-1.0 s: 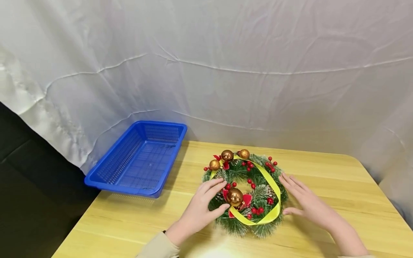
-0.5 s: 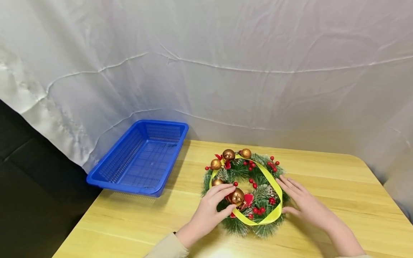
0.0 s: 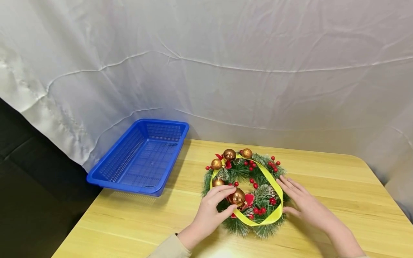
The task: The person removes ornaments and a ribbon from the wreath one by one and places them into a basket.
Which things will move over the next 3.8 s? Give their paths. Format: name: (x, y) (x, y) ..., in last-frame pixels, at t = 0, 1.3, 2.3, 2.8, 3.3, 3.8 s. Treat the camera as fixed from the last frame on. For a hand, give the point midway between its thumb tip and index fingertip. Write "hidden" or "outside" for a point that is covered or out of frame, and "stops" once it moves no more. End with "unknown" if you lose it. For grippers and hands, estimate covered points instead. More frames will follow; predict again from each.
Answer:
large shiny bronze ball ornament: (237, 197) (206, 170) (157, 159) (153, 161) (147, 158) (148, 160)
left hand: (237, 197) (204, 172) (155, 160) (152, 161) (147, 158) (149, 160)

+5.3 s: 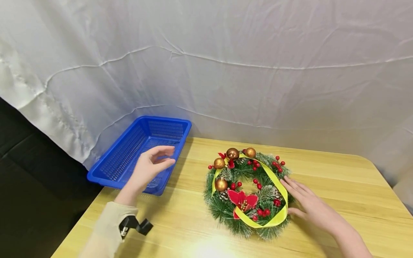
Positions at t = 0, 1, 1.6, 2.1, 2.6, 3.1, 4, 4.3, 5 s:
small gold ball ornament: (221, 185) (221, 184) (222, 184) (218, 175) (202, 165) (179, 161) (143, 153) (140, 153) (145, 157)
left hand: (175, 155) (221, 181) (222, 182) (219, 175) (202, 164) (179, 161) (142, 152) (140, 151) (144, 157)

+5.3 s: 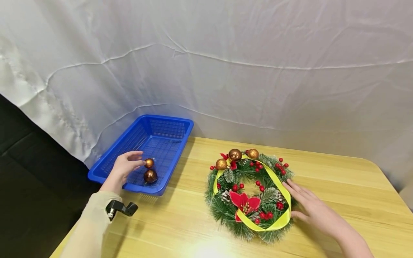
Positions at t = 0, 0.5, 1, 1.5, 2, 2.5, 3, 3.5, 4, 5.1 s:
small gold ball ornament: (221, 164) (221, 164) (221, 164) (221, 164) (221, 164) (220, 165) (219, 160) (213, 152) (195, 147) (162, 150)
left hand: (145, 157) (154, 150) (191, 149) (217, 160) (222, 161) (222, 163) (221, 160) (214, 150) (196, 144) (162, 147)

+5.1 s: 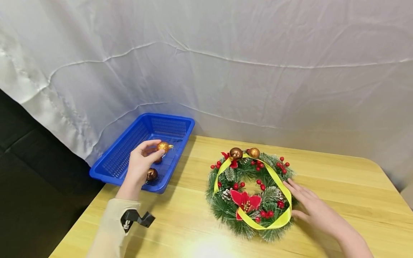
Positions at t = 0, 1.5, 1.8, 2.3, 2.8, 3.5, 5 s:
small gold ball ornament: (163, 148) (135, 152) (134, 154) (125, 178) stops
left hand: (164, 146) (135, 149) (136, 150) (136, 152) (164, 142) (229, 148) (241, 147)

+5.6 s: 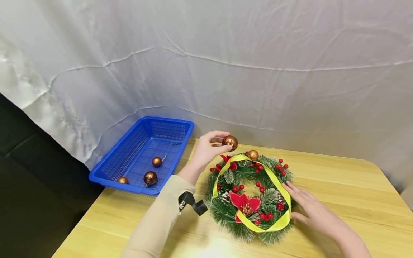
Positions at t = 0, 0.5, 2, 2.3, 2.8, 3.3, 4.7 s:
shiny bronze ball ornament: (230, 143) (207, 139) (147, 150) (145, 153) (142, 159) (151, 165) (151, 165)
left hand: (232, 141) (208, 136) (147, 147) (144, 150) (143, 156) (146, 150) (240, 146)

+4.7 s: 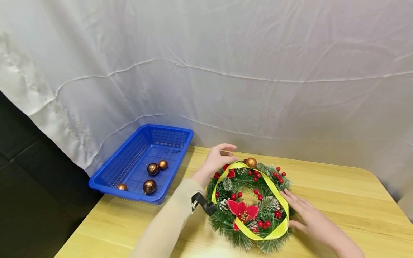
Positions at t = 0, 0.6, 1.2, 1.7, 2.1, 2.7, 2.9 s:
small gold ball ornament: (252, 163) (252, 163) (252, 163) (251, 159) (253, 153) (242, 139) (236, 137)
left hand: (239, 153) (254, 157) (255, 160) (255, 158) (256, 152) (245, 139) (238, 136)

